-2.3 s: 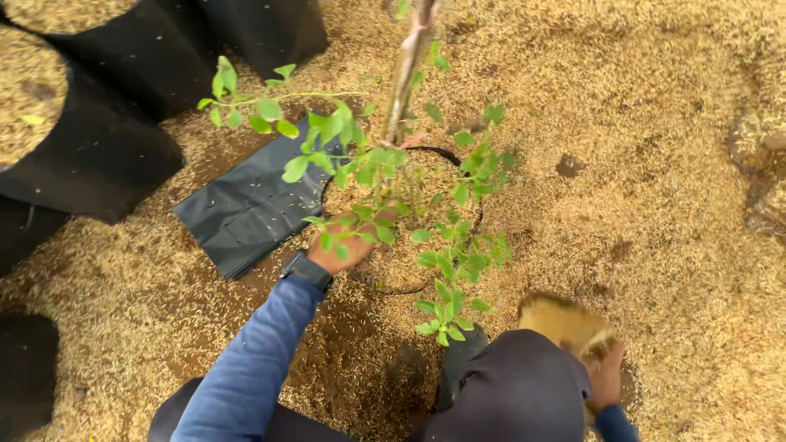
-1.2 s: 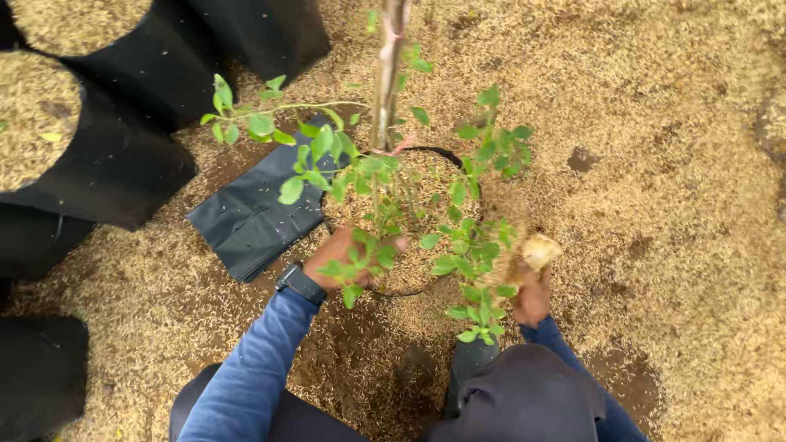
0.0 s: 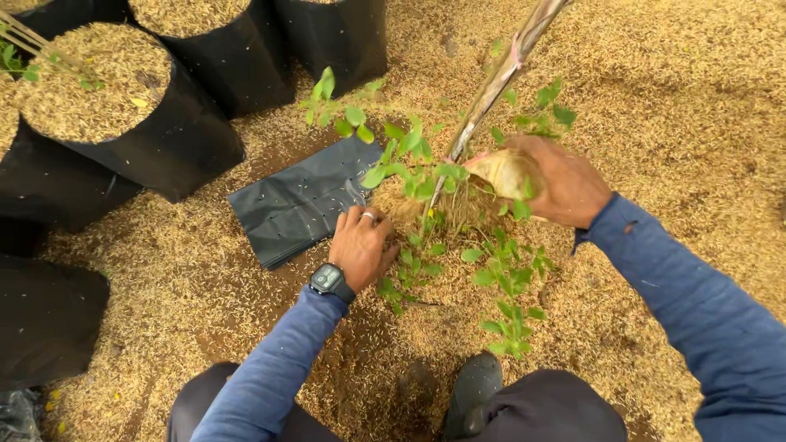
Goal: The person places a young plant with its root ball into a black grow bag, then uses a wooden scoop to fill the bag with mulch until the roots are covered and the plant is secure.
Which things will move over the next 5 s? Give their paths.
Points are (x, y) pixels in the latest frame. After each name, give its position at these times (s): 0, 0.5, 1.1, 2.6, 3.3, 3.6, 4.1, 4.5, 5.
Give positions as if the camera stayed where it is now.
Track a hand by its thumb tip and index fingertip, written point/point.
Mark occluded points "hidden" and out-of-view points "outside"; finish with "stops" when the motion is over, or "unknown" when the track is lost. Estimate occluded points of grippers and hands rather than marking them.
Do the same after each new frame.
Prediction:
tan scoop: (504, 172) (564, 250) stops
black grow bag: (442, 233) (437, 246) (428, 247) (429, 240) (433, 235) (429, 244) (430, 243) (429, 236) (430, 243)
young leafy plant tied to a stake: (440, 190) (447, 202) (428, 205) (433, 199) (436, 192) (435, 191) (433, 191) (428, 185) (426, 199)
left hand: (393, 247)/(387, 226) (373, 308)/(381, 277) (371, 315)/(365, 312) (405, 312)/(395, 316) (391, 298)/(376, 298) (380, 293)/(380, 286) (368, 239)/(346, 243) (363, 235)/(351, 242) (412, 316)/(405, 287)
right hand: (508, 200)/(516, 135) (523, 322)/(512, 288) (379, 349)/(388, 320) (462, 304)/(460, 279) (403, 324)/(406, 310) (483, 302)/(488, 295) (503, 236)/(513, 238) (502, 229)/(507, 230) (511, 277)/(504, 257)

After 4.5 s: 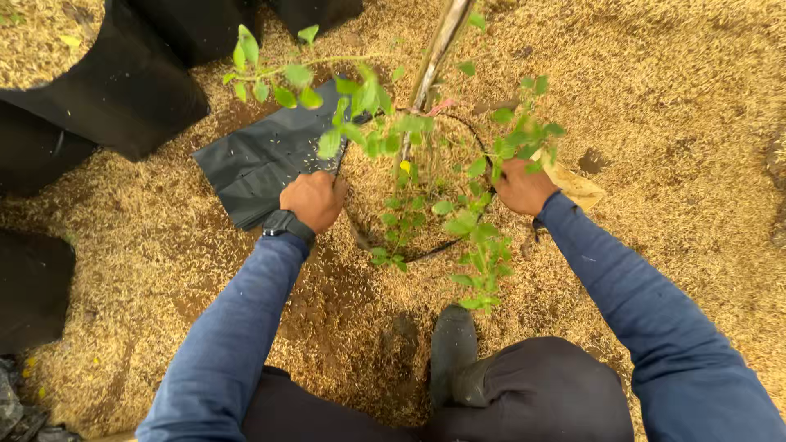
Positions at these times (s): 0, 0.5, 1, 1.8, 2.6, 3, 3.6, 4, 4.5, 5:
black grow bag: (415, 185) (417, 191) (424, 185) (417, 199) (416, 178) (415, 182) (426, 182) (426, 182) (426, 185) (434, 196)
young leafy plant tied to a stake: (414, 129) (413, 141) (430, 141) (434, 148) (436, 114) (440, 109) (421, 105) (403, 120) (418, 116) (446, 115)
left hand: (345, 184)/(333, 193) (398, 267)/(391, 237) (428, 266)/(427, 264) (412, 271)/(432, 246) (427, 261)/(421, 262) (424, 263)/(426, 254) (351, 190)/(344, 197) (358, 148)/(339, 146) (426, 106)/(418, 103) (395, 102)/(388, 107)
right hand: (492, 178)/(497, 180) (500, 226)/(494, 205) (486, 265)/(481, 249) (462, 268)/(461, 254) (447, 252)/(447, 241) (449, 254)/(451, 244) (499, 171)/(501, 152) (489, 139)/(491, 124) (447, 137)/(440, 128) (446, 133)/(437, 126)

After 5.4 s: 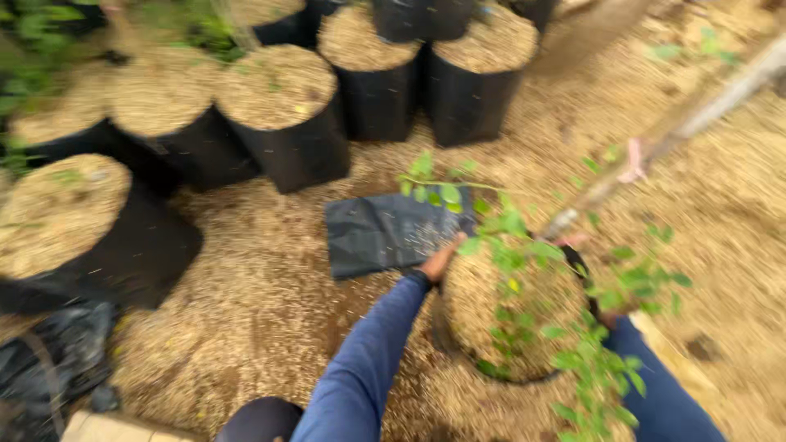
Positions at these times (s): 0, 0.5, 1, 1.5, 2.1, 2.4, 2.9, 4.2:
young leafy plant tied to a stake: (534, 248) (529, 249) (526, 267) (528, 273) (534, 265) (552, 276) (569, 268) (559, 263)
left hand: (462, 236)/(463, 236) (541, 239)/(536, 223) (542, 244)/(547, 235) (535, 239)/(535, 236) (527, 224)/(526, 221) (494, 236)/(492, 233) (471, 258)/(457, 251) (464, 253)/(455, 252)
right hand: (583, 267)/(587, 256) (608, 258)/(587, 249) (538, 319)/(526, 295) (550, 278)/(538, 264) (556, 280)/(544, 262) (535, 268)/(521, 250) (593, 340)/(587, 310) (472, 312)/(467, 285)

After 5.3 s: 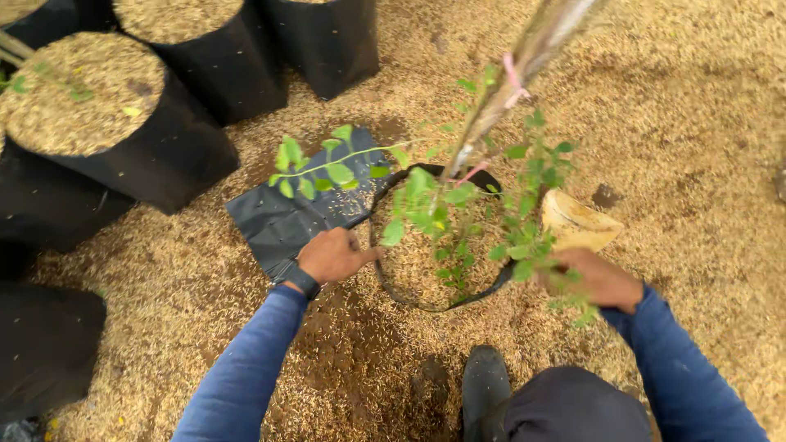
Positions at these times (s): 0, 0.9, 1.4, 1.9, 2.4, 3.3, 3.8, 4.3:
tan scoop: (576, 225) (592, 157) (532, 241) (551, 255) (559, 166) (567, 255) (544, 284) (593, 354)
black grow bag: (442, 238) (424, 241) (421, 253) (436, 249) (438, 242) (430, 249) (430, 251) (438, 244)
left hand: (382, 256)/(348, 265) (335, 230)/(349, 232) (330, 241)/(345, 239) (347, 235)/(347, 225) (356, 219)/(358, 206) (346, 228)/(355, 219) (340, 229)/(355, 219) (348, 225)/(363, 215)
right hand: (537, 276)/(523, 264) (612, 162)/(623, 164) (547, 247)/(541, 231) (555, 259)/(551, 251) (577, 170)/(571, 153) (560, 279)/(595, 255) (544, 309)/(565, 274) (574, 367)/(625, 367)

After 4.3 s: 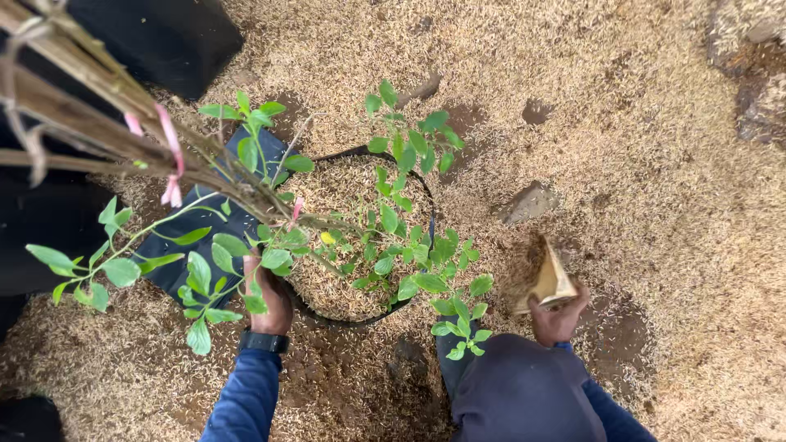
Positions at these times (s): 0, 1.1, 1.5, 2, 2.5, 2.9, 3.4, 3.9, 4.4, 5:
tan scoop: (548, 277) (491, 216) (421, 144) (488, 90) (445, 121) (464, 203) (503, 219) (399, 224) (504, 178) (489, 216)
black grow bag: (355, 237) (355, 237) (349, 234) (343, 231) (350, 242) (345, 241) (341, 238) (332, 238) (345, 237) (349, 242)
left hand: (246, 258)/(264, 237) (251, 253)/(260, 239) (260, 245)/(248, 213) (251, 227)/(258, 203) (240, 228)/(251, 204) (252, 231)/(253, 200) (275, 237)/(256, 202) (272, 219)/(263, 191) (328, 286)/(283, 220) (343, 271)/(296, 220)
right hand: (533, 296)/(578, 281) (485, 235)/(473, 232) (431, 167)/(431, 122) (478, 120)/(504, 69) (445, 141)/(452, 102) (471, 192)/(457, 193) (484, 246)/(474, 242) (405, 229)/(421, 145) (509, 190)/(547, 161) (489, 232)/(521, 205)

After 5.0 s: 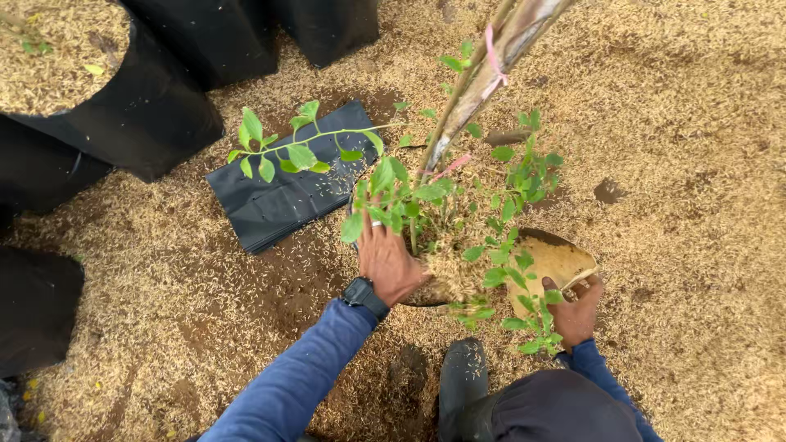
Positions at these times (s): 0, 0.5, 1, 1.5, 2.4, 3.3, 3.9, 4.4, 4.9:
tan scoop: (550, 268) (578, 210) (489, 149) (532, 263) (527, 308) (584, 324) (577, 288) (529, 297) (524, 309)
left hand: (420, 256)/(402, 193) (429, 255)/(373, 188) (412, 246)/(382, 191) (406, 279)/(361, 209) (552, 353)/(546, 318) (480, 315)/(475, 300) (494, 207)/(502, 183) (527, 164)/(532, 136) (532, 161)/(545, 136)
right hand: (547, 281)/(584, 270) (571, 222)/(617, 202) (512, 161)/(513, 142) (527, 291)/(549, 252) (522, 358)/(525, 337) (597, 333)/(595, 318) (617, 291)/(607, 281) (573, 268)/(553, 269) (552, 270)/(530, 279)

